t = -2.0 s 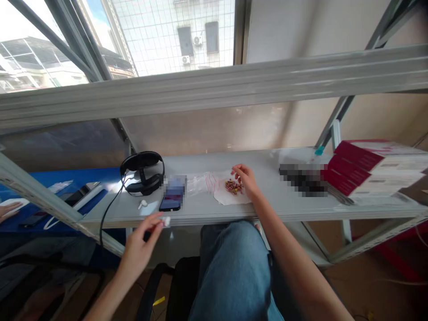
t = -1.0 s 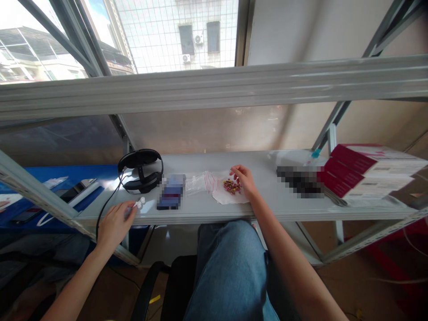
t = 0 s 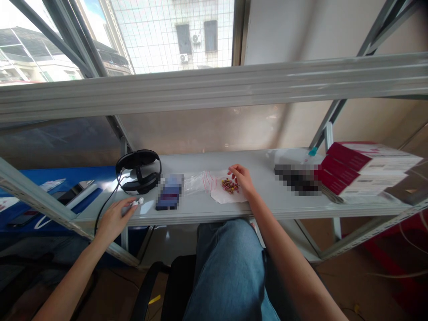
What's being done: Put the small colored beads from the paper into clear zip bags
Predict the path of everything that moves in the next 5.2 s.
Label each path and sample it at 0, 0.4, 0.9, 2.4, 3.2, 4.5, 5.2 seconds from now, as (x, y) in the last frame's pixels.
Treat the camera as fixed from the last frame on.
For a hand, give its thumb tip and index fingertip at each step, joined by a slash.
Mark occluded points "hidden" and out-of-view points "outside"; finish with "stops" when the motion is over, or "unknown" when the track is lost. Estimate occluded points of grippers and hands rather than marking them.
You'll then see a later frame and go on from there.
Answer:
left hand: (136, 207)/(135, 200) (175, 197)/(175, 191) (217, 186)/(210, 169) (217, 185)/(217, 179) stops
right hand: (230, 168)/(230, 173) (231, 167)/(231, 171) (238, 164)/(238, 169) (242, 164)/(240, 169) (251, 165)/(250, 168) stops

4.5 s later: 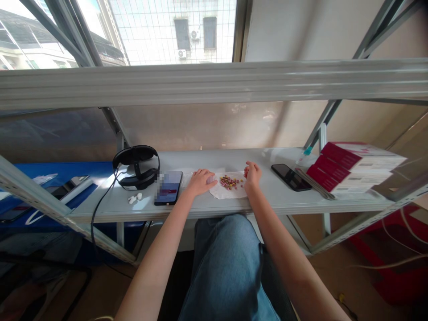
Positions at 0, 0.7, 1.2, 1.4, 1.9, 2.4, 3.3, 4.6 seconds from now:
left hand: (216, 182)/(215, 176) (216, 182)/(215, 176) (216, 182)/(215, 176) (216, 182)/(215, 176) (218, 183)/(215, 168) (213, 181)/(205, 166) (214, 185)/(206, 168) (223, 185)/(217, 170)
right hand: (248, 163)/(248, 165) (248, 163)/(248, 165) (248, 163)/(248, 165) (248, 163)/(248, 165) (248, 163)/(248, 165) (249, 163)/(248, 166) (249, 163)/(248, 165) (245, 181)/(241, 176)

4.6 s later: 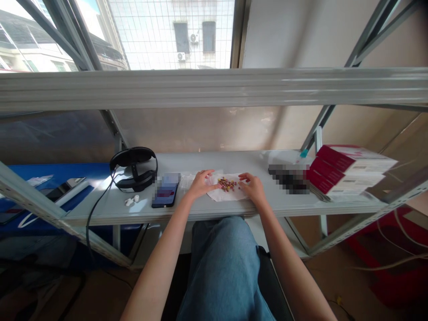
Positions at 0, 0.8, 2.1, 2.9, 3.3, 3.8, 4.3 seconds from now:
right hand: (242, 183)/(239, 178) (235, 179)/(233, 175) (233, 182)/(229, 177) (233, 180)/(229, 176) (232, 180)/(227, 174) (216, 176)/(213, 171) (221, 182)/(222, 180)

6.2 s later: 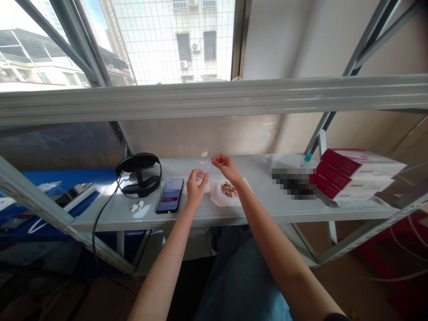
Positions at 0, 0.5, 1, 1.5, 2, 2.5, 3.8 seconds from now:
clear zip bag: (206, 173) (208, 179) (208, 183) (205, 181) (205, 183) (206, 183) (218, 173)
left hand: (207, 175)/(203, 173) (204, 173)/(205, 176) (200, 171)/(202, 178) (199, 172)/(201, 175) (200, 172)/(202, 176) (197, 171)/(200, 178) (214, 188)/(210, 178)
right hand: (213, 161)/(211, 161) (213, 166)/(213, 171) (213, 169)/(212, 176) (210, 168)/(209, 174) (206, 170)/(205, 174) (205, 174)/(204, 177) (222, 183)/(222, 178)

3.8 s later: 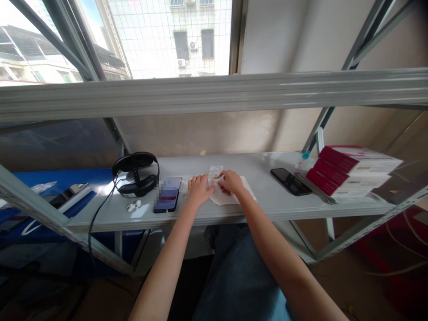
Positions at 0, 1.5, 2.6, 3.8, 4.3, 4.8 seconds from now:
left hand: (212, 187)/(208, 176) (203, 176)/(196, 169) (179, 198)/(163, 183) (208, 193)/(206, 173) (213, 193)/(209, 178) (212, 194)/(208, 178)
right hand: (221, 182)/(220, 177) (212, 178)/(214, 179) (206, 182)/(208, 176) (224, 179)/(223, 179) (224, 181)/(224, 181) (214, 179)/(214, 180)

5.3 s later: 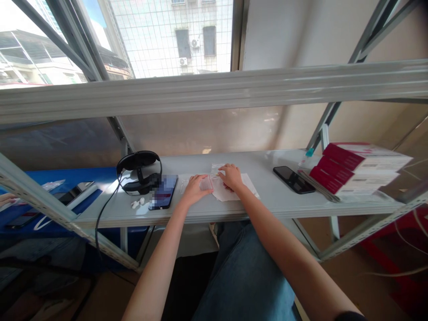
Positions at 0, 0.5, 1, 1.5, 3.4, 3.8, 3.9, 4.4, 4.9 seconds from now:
right hand: (220, 172)/(219, 170) (219, 173)/(219, 174) (221, 189)/(223, 175) (226, 189)/(228, 178) (210, 181)/(209, 182) (215, 177)/(213, 177) (223, 174)/(221, 173) (227, 182)/(227, 181) (218, 180)/(219, 180)

